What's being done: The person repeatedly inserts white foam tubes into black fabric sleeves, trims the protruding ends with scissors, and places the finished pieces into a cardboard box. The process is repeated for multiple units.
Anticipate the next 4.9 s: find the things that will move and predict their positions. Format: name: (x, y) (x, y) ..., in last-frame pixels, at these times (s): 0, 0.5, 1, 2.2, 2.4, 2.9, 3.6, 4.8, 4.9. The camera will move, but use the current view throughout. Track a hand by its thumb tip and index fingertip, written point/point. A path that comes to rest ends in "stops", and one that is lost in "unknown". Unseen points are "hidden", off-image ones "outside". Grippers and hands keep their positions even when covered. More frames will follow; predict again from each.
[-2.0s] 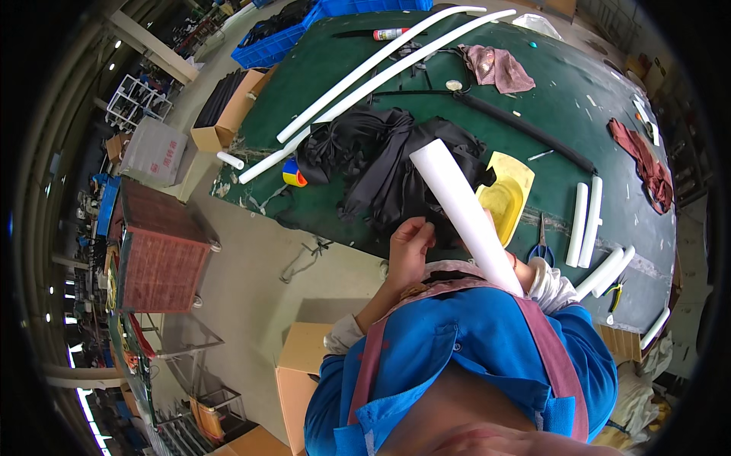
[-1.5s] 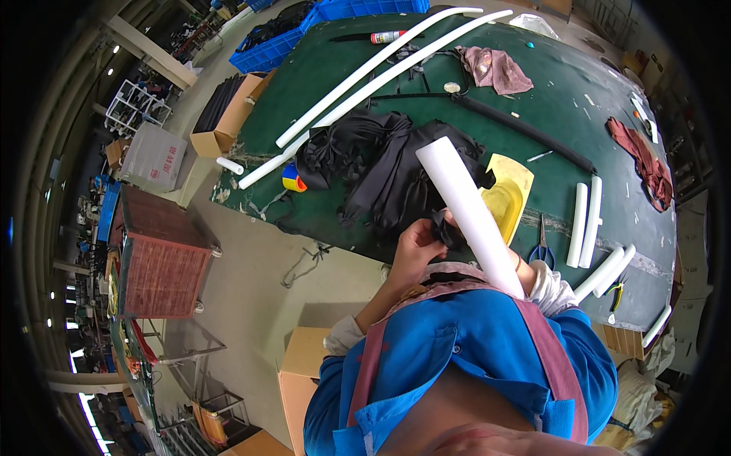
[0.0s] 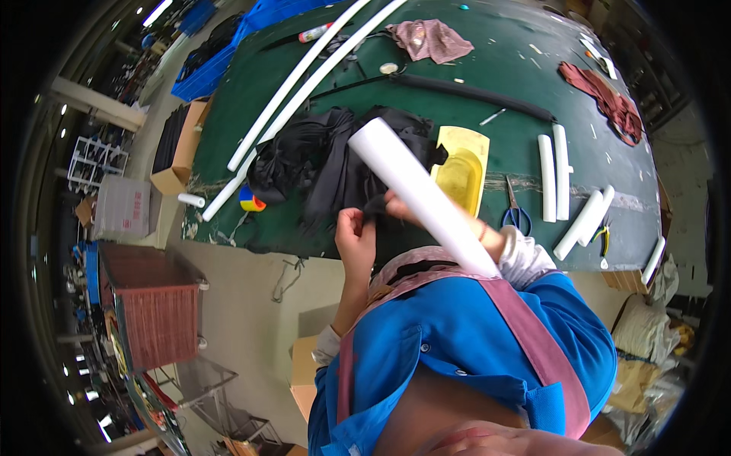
white foam tube: (423, 196) (384, 210) (412, 216) (440, 246) (434, 251) (432, 245) (530, 194) (478, 212) (473, 215)
black fabric sleeve: (375, 205) (328, 216) (326, 172) (353, 174) (357, 175) (363, 178) (484, 112) (416, 134) (404, 133)
left hand: (368, 216)/(361, 215) (302, 166)/(292, 166) (351, 178)/(343, 181) (367, 187)/(362, 186) (363, 184)/(358, 184) (380, 197)/(378, 191) (455, 201)/(456, 202) (444, 144)/(444, 139) (413, 139)/(427, 133)
right hand: (398, 210)/(389, 194) (386, 225)/(365, 177) (367, 180)/(352, 169) (379, 195)/(388, 189) (376, 203)/(385, 201) (383, 200)/(373, 171) (532, 129)/(523, 124) (436, 168)/(438, 159) (430, 177)/(433, 167)

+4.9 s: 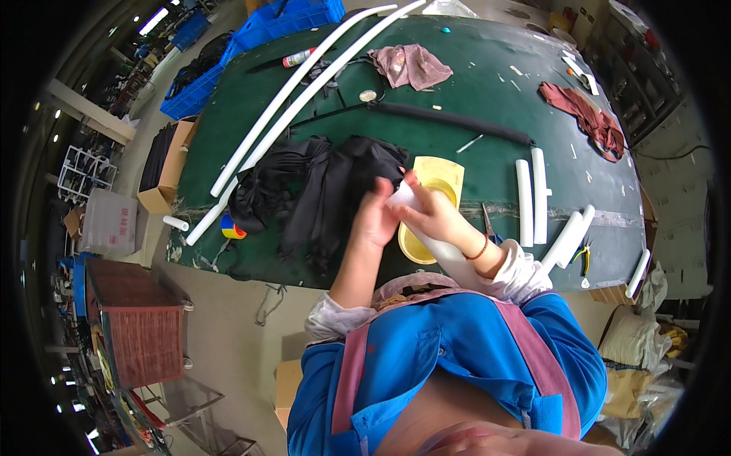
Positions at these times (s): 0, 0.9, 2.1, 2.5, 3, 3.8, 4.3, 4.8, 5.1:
white foam tube: (443, 249) (347, 246) (365, 240) (374, 242) (453, 291) hidden hidden hidden hidden
black fabric sleeve: (375, 169) (288, 198) (270, 172) (307, 182) (350, 202) (372, 253) (382, 262) (386, 274) (390, 283)
left hand: (382, 176)/(398, 168) (289, 192)/(311, 178) (320, 200)/(329, 190) (355, 207)/(363, 211) (432, 271)/(433, 242) (291, 219)/(287, 199) (307, 216)/(320, 212) (317, 236)/(323, 223) (337, 259)/(331, 249)
right hand: (400, 213)/(404, 201) (354, 261)/(368, 249) (367, 269)/(370, 202) (365, 256)/(376, 199) (358, 217)/(348, 172) (381, 228)/(345, 244) (337, 203)/(326, 210) (347, 235)/(336, 226) (340, 254)/(339, 241)

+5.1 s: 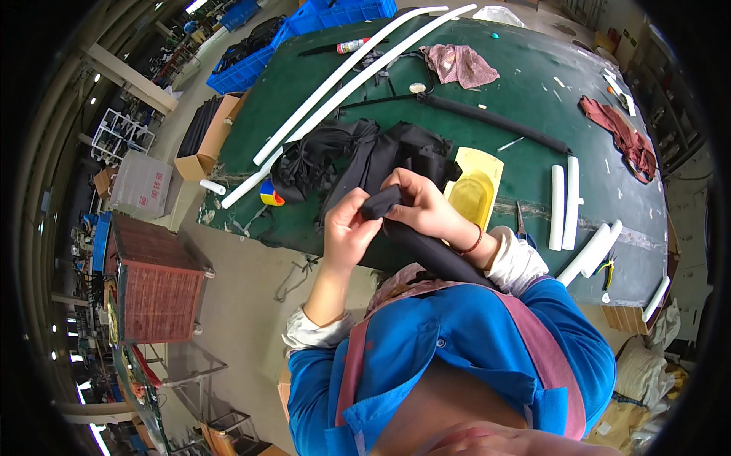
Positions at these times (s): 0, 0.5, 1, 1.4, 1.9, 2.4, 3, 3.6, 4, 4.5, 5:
white foam tube: hidden hidden hidden hidden hidden hidden hidden hidden (468, 274) (444, 267) (445, 271)
black fabric sleeve: (428, 247) (423, 257) (435, 245) (436, 242) (436, 238) (438, 233) (451, 238) (418, 213) (366, 205) (352, 184) (346, 201)
left hand: (380, 218)/(377, 207) (358, 232)/(364, 229) (394, 224)/(383, 210) (398, 225)/(386, 206) (403, 217)/(388, 210) (408, 226)/(391, 206) (410, 212)/(406, 205) (359, 139)/(369, 144) (289, 150)/(296, 149) (357, 163)/(353, 164) (278, 146)/(294, 147)
right hand: (385, 213)/(386, 199) (400, 230)/(392, 222) (404, 208)/(414, 203) (405, 209)/(421, 209) (405, 207)/(421, 207) (423, 207)/(435, 193) (424, 188)/(439, 185) (396, 208)/(398, 210) (421, 256)/(413, 247) (393, 248)/(394, 222) (400, 262)/(391, 233)

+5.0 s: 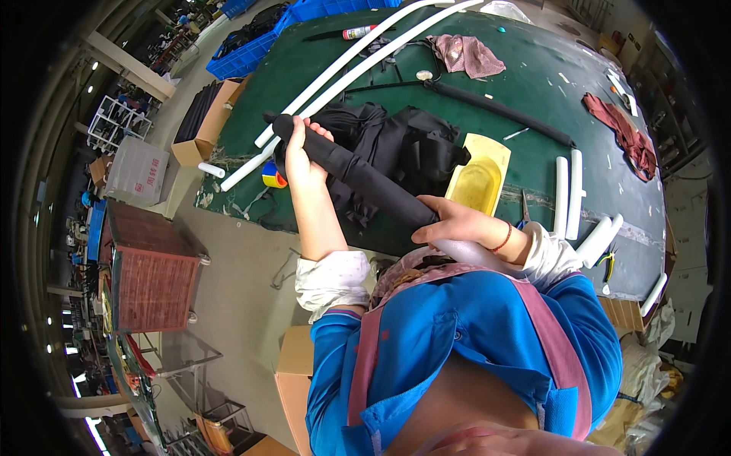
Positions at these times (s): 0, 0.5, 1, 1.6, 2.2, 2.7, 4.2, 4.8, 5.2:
white foam tube: (459, 251) (452, 246) (448, 234) (472, 240) (482, 248) hidden hidden (502, 235) (509, 206)
black fabric sleeve: (360, 177) (352, 170) (347, 161) (360, 161) (344, 164) (331, 172) (395, 180) (423, 89) (390, 66)
left hand: (290, 120)/(306, 122) (324, 123)/(324, 126) (290, 103)/(293, 112) (278, 105)/(281, 110) (243, 102)/(244, 118) (222, 118)/(240, 120) (305, 100)/(305, 120) (369, 110)/(388, 118) (449, 124)/(452, 111)
right hand: (416, 239)/(405, 211) (418, 227)/(410, 226) (380, 211)/(383, 211) (401, 212)/(401, 214) (423, 232)/(416, 230) (464, 262)/(449, 253) (430, 221)/(431, 231) (440, 96)/(411, 114) (404, 60)/(383, 73)

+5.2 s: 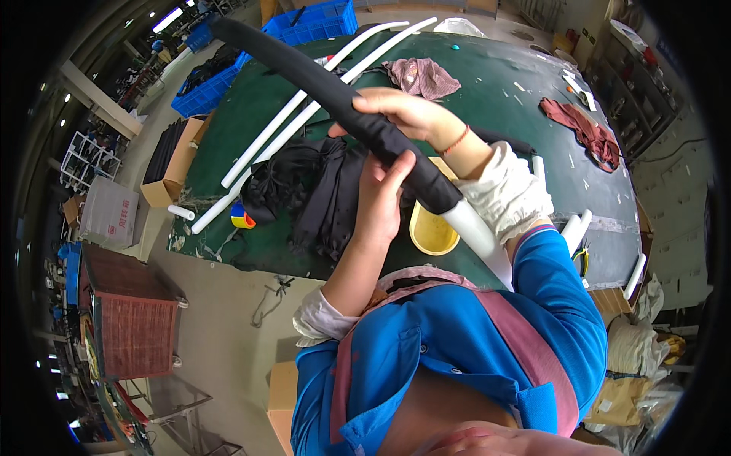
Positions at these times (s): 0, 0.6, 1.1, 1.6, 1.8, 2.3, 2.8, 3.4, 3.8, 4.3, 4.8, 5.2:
white foam tube: (471, 228) (451, 253) (440, 241) (433, 241) (438, 251) (426, 234) (427, 243) (408, 230) (391, 228) (403, 224) (402, 184) (392, 182)
black fabric sleeve: (343, 105) (353, 116) (346, 122) (357, 116) (366, 119) (354, 105) (317, 92) (285, 141) (281, 190) (302, 300) (370, 277) (369, 275)
blue-handled scissors: (488, 219) (488, 219) (488, 219) (488, 219) (488, 219) (488, 219) (488, 219) (488, 219) (488, 219) (488, 219) (489, 236) (496, 246)
left hand: (403, 156)/(406, 142) (407, 177)/(405, 172) (356, 173)/(398, 163) (411, 187)/(415, 188) (415, 201)/(423, 213) (383, 178)/(398, 171) (404, 192)/(403, 172) (337, 185)/(360, 176) (322, 195)/(332, 190) (385, 256)/(375, 229) (382, 233)/(387, 229) (373, 229)/(384, 225)
right hand: (355, 98)/(336, 112) (319, 81)/(330, 80) (314, 106)/(318, 105) (326, 66)/(341, 59) (335, 62)/(352, 56) (320, 58)/(338, 62) (307, 113)/(321, 105) (345, 192)/(350, 175) (412, 255)/(400, 228) (420, 230)/(402, 205) (486, 252)/(501, 236) (494, 257)/(502, 242)

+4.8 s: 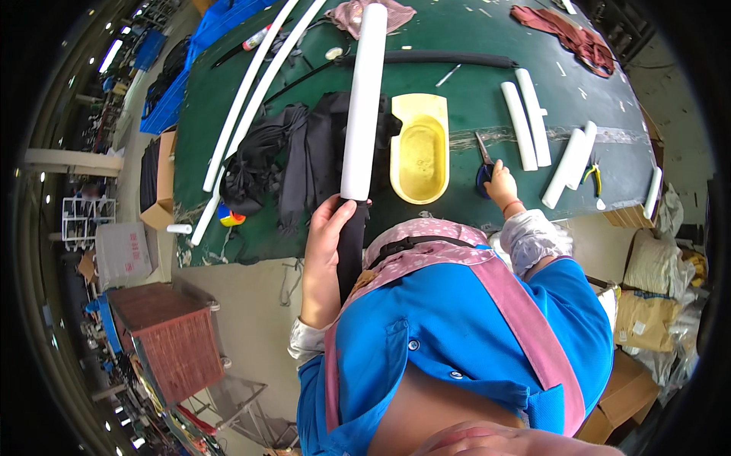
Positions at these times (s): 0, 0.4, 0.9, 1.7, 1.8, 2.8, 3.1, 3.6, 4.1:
white foam tube: (360, 142) (347, 145) (348, 144) (370, 150) (377, 155) (359, 248) (336, 251) (299, 180) hidden
black fabric sleeve: (352, 253) (349, 253) (348, 256) (345, 270) (344, 272) (353, 278) (341, 283) (327, 244) (331, 290)
blue-handled scissors: (487, 165) (496, 177) (436, 183) (410, 208) (413, 210) (485, 180) stops
short white foam tube piece: hidden hidden hidden hidden hidden (383, 122) (462, 95) (457, 139) (457, 139)
left hand: (351, 203)/(358, 196) (340, 203)/(353, 193) (343, 205)/(352, 197) (362, 215)/(365, 204) (365, 221)/(369, 209) (367, 198)/(373, 182) (309, 243)/(367, 212) (325, 194)/(296, 159) (190, 225)/(180, 200)
right hand: (487, 183)/(500, 163) (497, 188)/(502, 169) (432, 210)/(425, 175) (407, 243)/(408, 207) (411, 238)/(415, 208) (418, 179)/(417, 150) (454, 119)/(454, 114) (344, 271)/(318, 241) (363, 322)/(353, 316)

